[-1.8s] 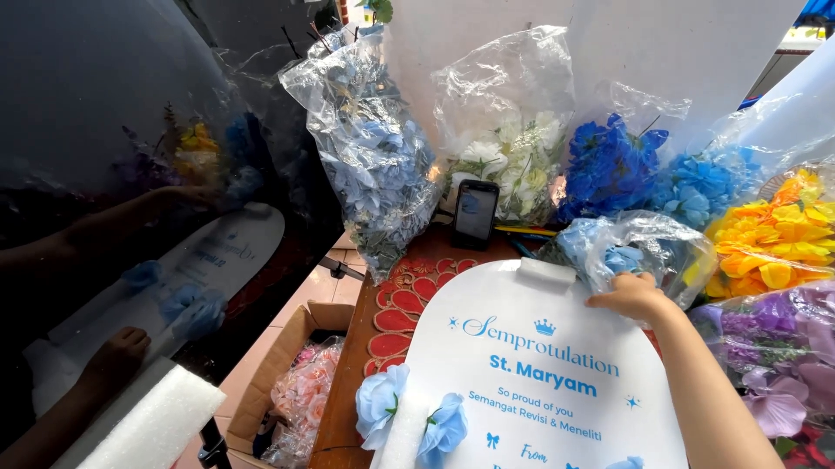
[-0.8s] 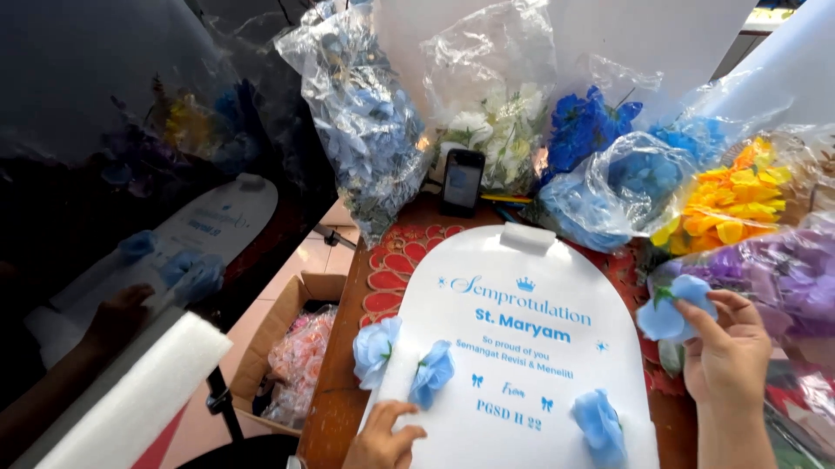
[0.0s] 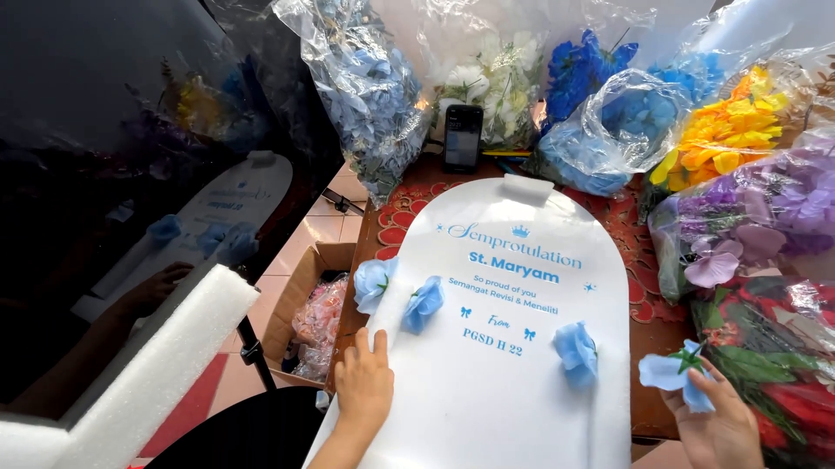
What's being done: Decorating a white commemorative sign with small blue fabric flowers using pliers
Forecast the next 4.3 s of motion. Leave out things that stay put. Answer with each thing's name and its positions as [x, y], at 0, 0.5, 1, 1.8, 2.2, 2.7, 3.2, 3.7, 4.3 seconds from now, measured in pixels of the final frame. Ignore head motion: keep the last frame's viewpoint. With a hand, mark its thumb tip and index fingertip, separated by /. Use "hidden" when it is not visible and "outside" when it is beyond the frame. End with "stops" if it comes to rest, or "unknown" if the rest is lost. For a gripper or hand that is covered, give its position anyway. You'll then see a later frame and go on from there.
light blue fabric flower: [677, 374] [670, 377] [679, 372] [681, 370] [682, 372] [673, 371] [657, 375] [658, 378] [651, 373]
light blue fabric flower: [575, 352] [575, 352] [575, 352] [575, 352] [575, 352] [575, 352] [575, 352] [592, 346] [591, 341]
left hand: [378, 366]/[381, 336] [393, 360]/[380, 333] [393, 361]/[379, 336] [602, 396]/[591, 352] [595, 391]/[594, 367] [595, 382]/[600, 369] [595, 380]/[599, 370] [584, 351]/[589, 336] [579, 371]/[612, 341]
right hand: [694, 369]/[701, 357] [659, 388]/[675, 366] [669, 386]/[678, 362] [662, 374]/[679, 372] [662, 373]/[671, 373] [654, 374]/[663, 371] [645, 385]/[687, 372] [709, 392]/[694, 375] [649, 383]/[656, 368]

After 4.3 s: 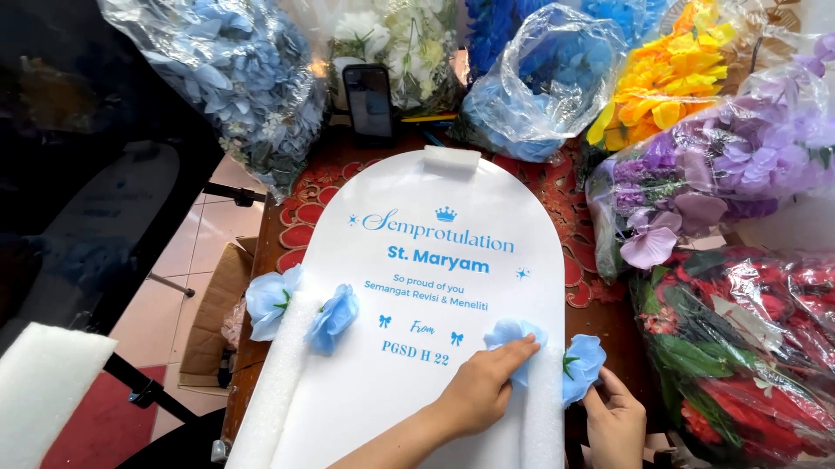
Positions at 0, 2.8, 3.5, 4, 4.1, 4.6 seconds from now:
light blue fabric flower: hidden outside outside outside outside [327, 453]
light blue fabric flower: [514, 345] [492, 380] stops
left hand: [502, 382]/[536, 344] outside unknown
right hand: [580, 377]/[588, 358] [488, 454]/[473, 423] unknown

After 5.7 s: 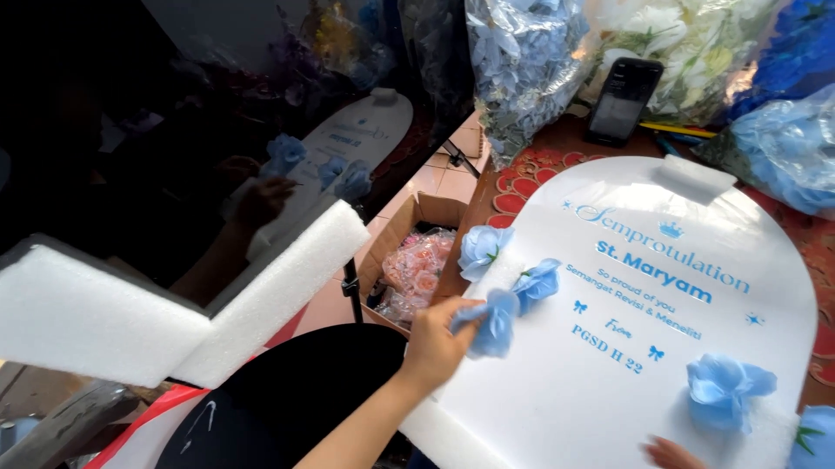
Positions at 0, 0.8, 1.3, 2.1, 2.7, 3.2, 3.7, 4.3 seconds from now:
light blue fabric flower: [489, 323] [542, 370] [527, 341] [519, 331] [502, 325] stops
left hand: [481, 319]/[484, 311] [510, 352]/[507, 318] [468, 311]/[468, 288] [469, 310]/[471, 291] stops

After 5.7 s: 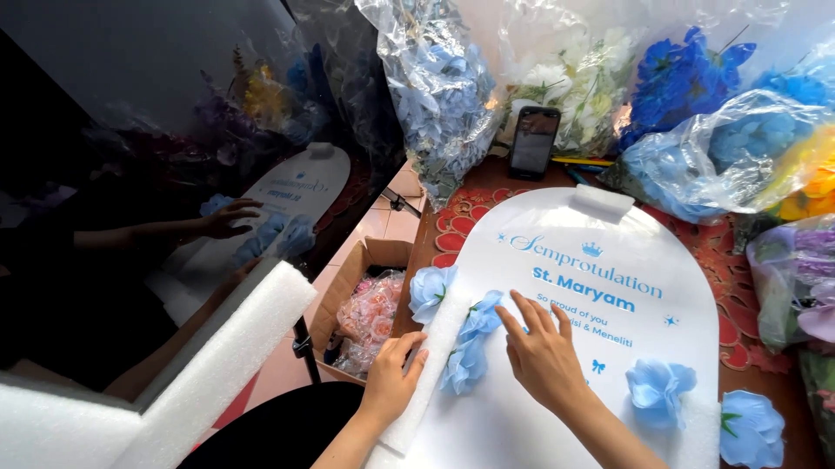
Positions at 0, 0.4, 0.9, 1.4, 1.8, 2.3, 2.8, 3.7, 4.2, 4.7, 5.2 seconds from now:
light blue fabric flower: hidden hidden hidden hidden hidden [691, 245] [446, 354] [397, 339] [420, 324] [427, 328] [428, 326]
clear plastic bag of light blue roses: [714, 159] [714, 159] [698, 178] [691, 198] [696, 215] [680, 222] stops
left hand: [424, 353]/[426, 337] [422, 353]/[424, 336] [417, 351]/[418, 336] [415, 350]/[418, 339] [415, 347]/[419, 334] [419, 352]/[420, 335] [430, 359]/[442, 344] [398, 341]/[404, 324] [422, 326]/[424, 316] [430, 335]/[429, 334] [425, 320]/[427, 316]
right hand: [515, 339]/[499, 311] [688, 238]/[736, 181] [673, 227]/[693, 202] [672, 243]/[688, 226] [707, 258]/[718, 243] [724, 290]/[720, 263] [489, 403]/[470, 370] [454, 363]/[440, 359] [466, 373]/[469, 343] [463, 376]/[464, 355] [462, 382]/[458, 347]

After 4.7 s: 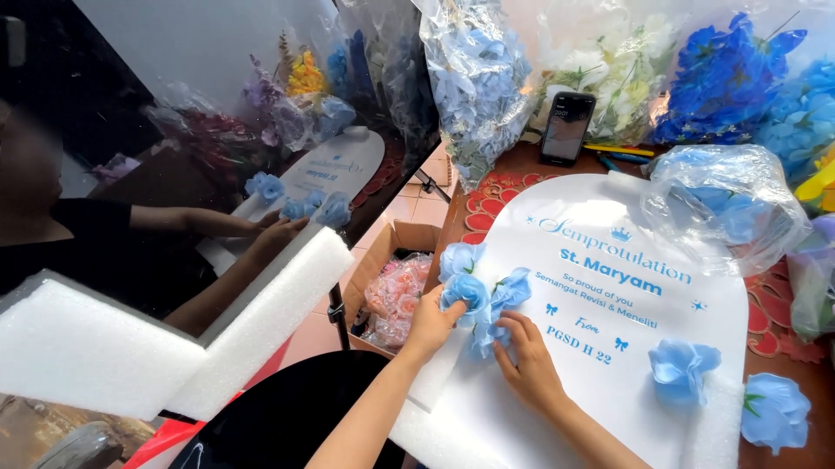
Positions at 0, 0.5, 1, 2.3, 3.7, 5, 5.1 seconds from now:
light blue fabric flower: [463, 296] [465, 294] [469, 302] hidden hidden [588, 405] [588, 405]
clear plastic bag of light blue roses: [722, 206] [722, 206] [722, 206] [734, 200] [732, 160] stops
blue-handled cutting pliers: [614, 163] [614, 163] [614, 163] [614, 163] hidden [534, 397] [522, 401]
left hand: [467, 303]/[465, 302] [462, 287]/[463, 286] [470, 309]/[466, 280] [279, 237]/[282, 239] [269, 240]/[276, 244] [552, 453]/[550, 413] [538, 449]/[538, 415]
right hand: [496, 344]/[497, 324] [494, 349]/[492, 316] [504, 345]/[511, 311] [612, 163]/[622, 182] [630, 168]/[638, 154] [545, 440]/[524, 405] [534, 441]/[514, 407]

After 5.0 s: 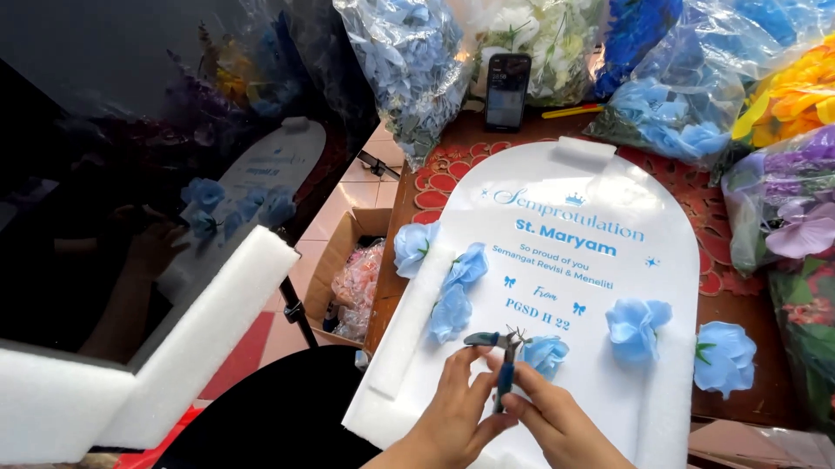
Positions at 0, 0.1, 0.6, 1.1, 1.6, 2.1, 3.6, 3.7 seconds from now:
light blue fabric flower: [543, 354] [543, 354] [536, 352] [574, 398] [596, 414] [601, 409] [571, 426] [572, 427]
blue-handled cutting pliers: [500, 357] [489, 362] [445, 339] [503, 381] [478, 377] [456, 343] [501, 394] [502, 395]
left hand: [510, 406]/[506, 369] [498, 405]/[496, 372] [436, 363]/[437, 377] [462, 387]/[511, 395] [487, 431]/[490, 363] [456, 382]/[474, 346] [471, 415]/[484, 357] [472, 414]/[484, 356]
right hand: [505, 395]/[483, 365] [493, 398]/[473, 368] [528, 373]/[525, 333] [550, 409]/[558, 371] [558, 418]/[589, 374] [613, 420]/[601, 384] [576, 450]/[567, 406] [576, 450]/[567, 407]

